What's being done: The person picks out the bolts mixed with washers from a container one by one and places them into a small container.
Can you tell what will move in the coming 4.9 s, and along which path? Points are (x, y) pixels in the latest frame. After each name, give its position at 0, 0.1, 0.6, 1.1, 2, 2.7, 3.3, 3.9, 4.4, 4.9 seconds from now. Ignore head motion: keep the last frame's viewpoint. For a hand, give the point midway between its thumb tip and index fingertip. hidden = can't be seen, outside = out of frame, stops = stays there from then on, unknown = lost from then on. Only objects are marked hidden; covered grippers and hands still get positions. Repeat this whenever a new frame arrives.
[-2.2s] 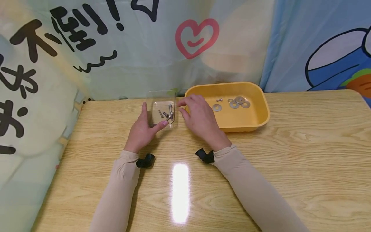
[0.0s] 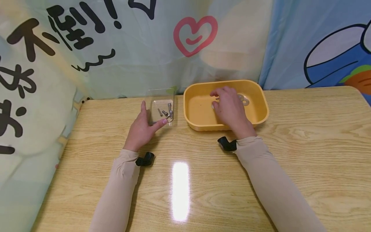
right hand: (223, 100) (224, 100) (226, 99) (226, 101) (228, 105) (230, 106) (230, 105) (226, 103) (223, 100) (219, 99)

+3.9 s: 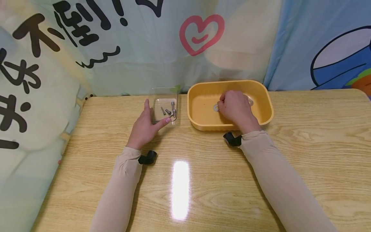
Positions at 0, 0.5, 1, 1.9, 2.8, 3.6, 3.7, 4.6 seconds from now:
short silver bolt: hidden hidden hidden hidden (187, 104) (179, 108) (177, 109) (173, 111)
right hand: (230, 103) (227, 100) (223, 99) (211, 101) (198, 106) (191, 110) (190, 110) (186, 112)

